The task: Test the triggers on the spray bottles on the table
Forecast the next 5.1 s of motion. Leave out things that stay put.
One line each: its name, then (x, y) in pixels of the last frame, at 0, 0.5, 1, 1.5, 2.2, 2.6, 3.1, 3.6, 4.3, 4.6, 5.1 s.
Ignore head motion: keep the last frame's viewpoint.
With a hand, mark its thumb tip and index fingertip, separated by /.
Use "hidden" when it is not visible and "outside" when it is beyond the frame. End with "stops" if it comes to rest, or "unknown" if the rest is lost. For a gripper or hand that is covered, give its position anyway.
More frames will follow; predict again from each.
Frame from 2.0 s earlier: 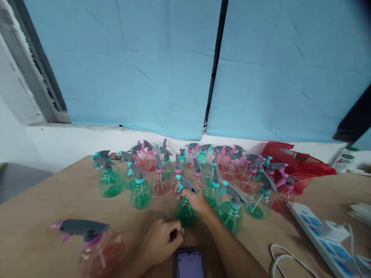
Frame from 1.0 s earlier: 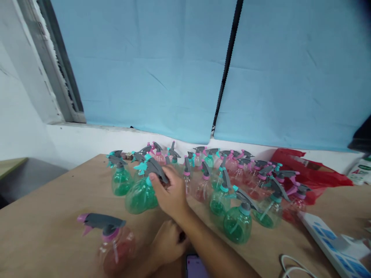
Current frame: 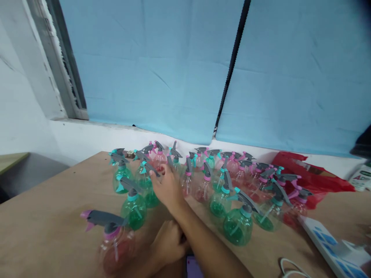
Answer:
green spray bottle: (151, 191) (161, 195) (186, 199) (188, 203) (191, 205) (193, 205) (193, 205) (193, 204) (191, 203) (184, 202) (156, 191)
left hand: (191, 241)/(195, 238) (187, 245)/(188, 250) (191, 238)/(185, 247) (191, 238)/(183, 246) (189, 236)/(183, 244) (189, 236)/(183, 243) (189, 234)/(183, 242) (189, 237)/(183, 243) (188, 235)/(182, 243) (190, 237)/(182, 245) (186, 245)/(185, 250)
right hand: (153, 173)/(157, 170) (166, 177)/(164, 179) (188, 182)/(191, 183) (180, 187)/(177, 185) (186, 194)/(178, 186) (188, 192)/(180, 184) (187, 190)/(182, 191) (188, 191)/(182, 189) (186, 189)/(182, 188) (184, 184)/(181, 183) (153, 177)/(156, 182)

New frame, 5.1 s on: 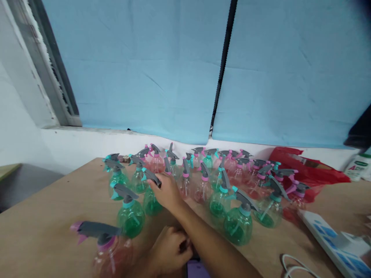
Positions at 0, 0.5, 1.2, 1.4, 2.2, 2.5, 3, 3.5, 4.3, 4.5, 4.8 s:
pink spray bottle: (168, 168) (168, 168) (169, 185) (169, 186) (187, 205) (187, 207) (193, 211) stops
left hand: (186, 250)/(185, 256) (187, 248)/(185, 255) (190, 244)/(184, 252) (190, 243)/(183, 251) (189, 238)/(182, 248) stops
right hand: (149, 182)/(153, 187) (158, 170)/(158, 166) (170, 173)/(165, 172) (172, 175)/(166, 172) (184, 185)/(187, 177) (182, 195)/(176, 184) (188, 197)/(182, 195) (189, 197)/(184, 197) (188, 196)/(179, 190) (188, 196)/(182, 195) (187, 196)/(179, 191)

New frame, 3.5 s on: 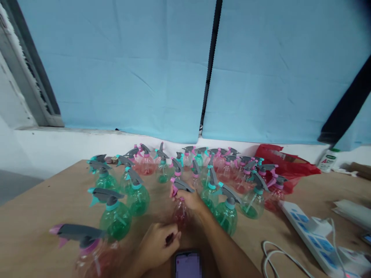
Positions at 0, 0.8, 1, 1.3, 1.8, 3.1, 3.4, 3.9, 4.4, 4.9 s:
pink spray bottle: (181, 208) (181, 209) (181, 209) (181, 209) (172, 208) (157, 188) stops
pink spray bottle: (177, 171) (177, 171) (177, 171) (177, 171) (177, 171) (175, 182) (177, 187) (182, 199) (180, 204) (181, 207)
right hand: (177, 195)/(173, 196) (176, 195)/(168, 189) (177, 195)/(170, 194) (176, 195)/(168, 190) (169, 192)/(168, 183) (176, 170)/(177, 160) (179, 176)/(178, 166) (183, 182)/(184, 176) (177, 190)/(169, 185) (178, 192)/(171, 190)

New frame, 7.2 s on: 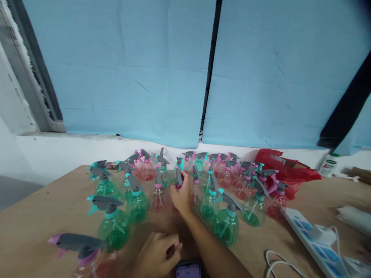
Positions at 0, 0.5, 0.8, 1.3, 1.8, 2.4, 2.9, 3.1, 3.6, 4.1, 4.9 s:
pink spray bottle: (196, 189) (196, 189) (196, 189) (193, 195) (191, 206) (188, 212) (184, 218) (186, 219) stops
right hand: (175, 186)/(180, 172) (178, 183)/(185, 169) (191, 170)/(193, 158) (192, 174)/(190, 167) (192, 183)/(187, 175) (184, 191)/(183, 185) (179, 203)/(172, 201) (181, 203)/(177, 202) (182, 203)/(177, 202) (181, 202)/(174, 199) (182, 203)/(177, 202)

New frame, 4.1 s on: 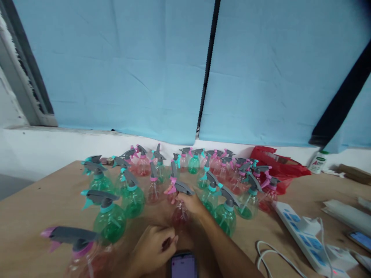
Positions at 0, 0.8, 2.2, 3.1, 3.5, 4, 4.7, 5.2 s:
pink spray bottle: (181, 211) (183, 210) (192, 193) (194, 186) stops
green spray bottle: (209, 197) (209, 197) (209, 197) (208, 198) (209, 199) (206, 203) (180, 209) (173, 213)
left hand: (174, 237)/(167, 248) (172, 236)/(165, 247) (174, 241)/(166, 253) (176, 244)/(168, 255) (176, 243)/(167, 253) (176, 244)/(167, 254) stops
right hand: (177, 197)/(169, 194) (177, 198)/(173, 196) (188, 184)/(194, 174) (209, 171)/(212, 166) (210, 179)/(209, 178) (209, 184)/(203, 181) (180, 190)/(173, 184) (168, 197)/(164, 192)

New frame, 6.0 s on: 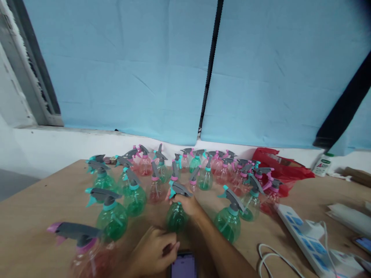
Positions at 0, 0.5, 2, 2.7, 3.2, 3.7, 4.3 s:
green spray bottle: (177, 212) (177, 211) hidden (211, 195) (212, 196) stops
green spray bottle: (228, 220) (228, 220) (228, 220) (228, 220) (228, 220) (228, 220) (186, 209)

